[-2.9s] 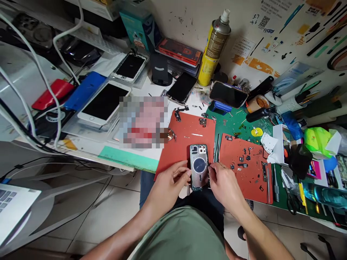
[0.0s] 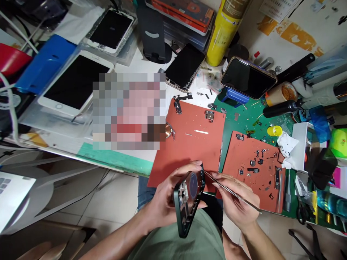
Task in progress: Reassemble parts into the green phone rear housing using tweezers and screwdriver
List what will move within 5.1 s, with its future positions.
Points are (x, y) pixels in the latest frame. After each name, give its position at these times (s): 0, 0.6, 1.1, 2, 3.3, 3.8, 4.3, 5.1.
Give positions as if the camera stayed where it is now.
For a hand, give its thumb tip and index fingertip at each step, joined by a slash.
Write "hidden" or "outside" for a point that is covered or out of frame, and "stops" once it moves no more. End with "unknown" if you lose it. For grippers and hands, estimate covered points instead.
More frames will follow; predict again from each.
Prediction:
green phone rear housing: (189, 199) (189, 200) (188, 200) (185, 196) (190, 183) (185, 177) (184, 171) (184, 169)
metal tweezers: (232, 191) (228, 191) (237, 194) (242, 162) (226, 163) stops
white glue tube: (158, 75) (158, 75) (158, 75) (158, 75) (158, 75) (158, 75) (158, 75) (156, 84)
tiny black phone part: hidden hidden (207, 168) (212, 162) stops
left hand: (202, 209)/(196, 170) (202, 210)/(196, 173) (201, 209)/(196, 170) (196, 203)/(182, 181) (184, 195)/(187, 178) (155, 196)/(158, 180) (143, 195)/(148, 188) (164, 82)/(159, 72)
right hand: (216, 186)/(217, 182) (217, 185)/(212, 180) (224, 186)/(219, 181) (234, 167)/(232, 165) (216, 196)/(204, 201) (208, 188)/(200, 192) (204, 176)/(204, 187) (212, 181)/(208, 180)

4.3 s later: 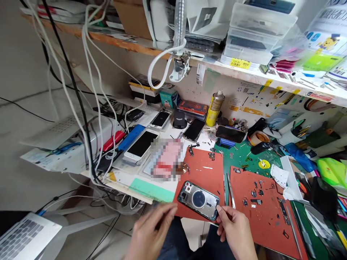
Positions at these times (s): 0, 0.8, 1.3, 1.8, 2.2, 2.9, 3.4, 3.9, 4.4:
white glue tube: (179, 136) (183, 141) (187, 147) (226, 245) (197, 233) (187, 237) (220, 234) (236, 251) (248, 253)
small white glue cap: hidden hidden (198, 159) (191, 188) (182, 225) (166, 242) (207, 232) (222, 259) (227, 251)
left hand: (175, 207)/(177, 204) (184, 137)/(181, 133) (196, 154)/(194, 149) (232, 253)/(232, 245) (202, 240)/(197, 231) (187, 244)/(188, 234) (211, 243)/(214, 228) outside (221, 245)/(221, 259)
right hand: (214, 204)/(216, 220) (222, 209)/(220, 214) (228, 237)/(215, 227) (240, 231)/(226, 237) (249, 217)/(235, 222) unknown

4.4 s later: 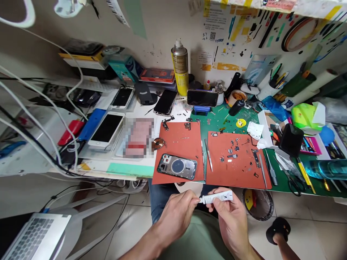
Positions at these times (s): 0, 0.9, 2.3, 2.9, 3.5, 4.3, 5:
white glue tube: (217, 197) (235, 180) (233, 203) stops
small white glue cap: (198, 200) hidden (189, 151) stops
tiny black phone part: (197, 157) hidden (206, 185) stops
left hand: (194, 197)/(196, 207) (193, 155)/(194, 156) (202, 187)/(204, 184) (203, 188)/(206, 184) stops
right hand: (215, 198)/(214, 193) (235, 178)/(233, 178) (229, 205)/(232, 198) stops

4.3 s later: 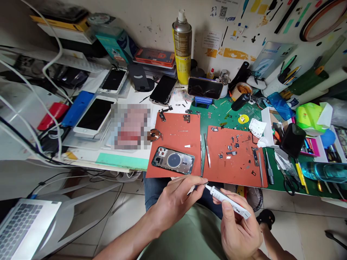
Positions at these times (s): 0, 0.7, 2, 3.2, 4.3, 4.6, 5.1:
white glue tube: (229, 201) (231, 202) (232, 203) (233, 203) (239, 186) (222, 176) (176, 113)
tiny black phone part: (205, 183) (206, 183) (207, 183) (208, 183) (202, 182) (189, 182) (163, 175)
left hand: (203, 186)/(205, 184) (203, 187)/(205, 184) (202, 187)/(205, 184) (201, 187)/(205, 184) (194, 187)/(197, 184) (181, 185)/(181, 183) (157, 177)/(155, 176)
right hand: (224, 202)/(227, 197) (225, 203)/(228, 198) (227, 203)/(229, 198) (229, 203)/(232, 198) (241, 185)/(241, 183) (227, 174)/(226, 161) (175, 118)/(173, 109)

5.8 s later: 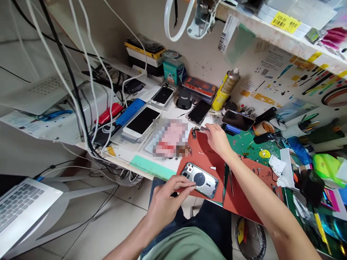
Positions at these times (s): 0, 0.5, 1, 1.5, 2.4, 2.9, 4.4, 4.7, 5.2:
white glue tube: (203, 129) (205, 129) (205, 129) (205, 129) (205, 129) hidden (222, 217) stops
small white glue cap: (213, 168) (213, 168) (213, 168) (213, 168) (223, 169) (233, 181) (244, 223) (241, 223) (241, 221)
tiny black phone part: (195, 186) (215, 181) (220, 181) (221, 163) hidden hidden hidden hidden hidden
left hand: (190, 185)/(189, 185) (209, 179)/(209, 177) (216, 180)/(215, 177) (209, 170)/(211, 169) (217, 170)/(220, 172) (210, 136)/(211, 129) (221, 223)/(230, 215) stops
right hand: (208, 131)/(203, 127) (220, 184)/(215, 184) (224, 181)/(217, 183) (225, 163)/(221, 165) (226, 171)/(220, 168) (236, 183)/(229, 181) (251, 226)/(242, 220) (248, 226)/(240, 222) (247, 225)/(239, 222)

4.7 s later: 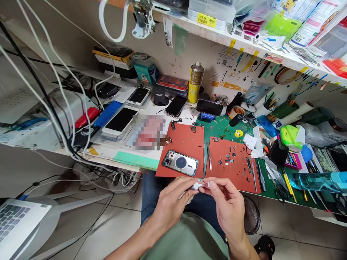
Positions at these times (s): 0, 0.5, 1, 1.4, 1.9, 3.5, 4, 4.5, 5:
metal tweezers: (209, 157) (209, 157) (209, 157) (209, 157) (209, 157) (222, 154) (222, 159) (219, 158) (216, 159)
white glue tube: (195, 186) (195, 186) (195, 186) (197, 185) (189, 185) (152, 113) stops
left hand: (194, 189)/(201, 181) (193, 189)/(200, 181) (192, 188)/(200, 180) (193, 189)/(202, 181) (184, 188)/(190, 180) (179, 174)/(183, 174) (185, 155)/(196, 148) (186, 153)/(198, 147) (180, 156)/(188, 146)
right hand: (212, 184)/(209, 184) (212, 184)/(208, 184) (205, 185)/(200, 184) (202, 184)/(200, 188) (195, 177)/(194, 193) (215, 155)/(219, 155) (212, 152)/(213, 151) (207, 152)/(206, 145) (206, 151)/(203, 145)

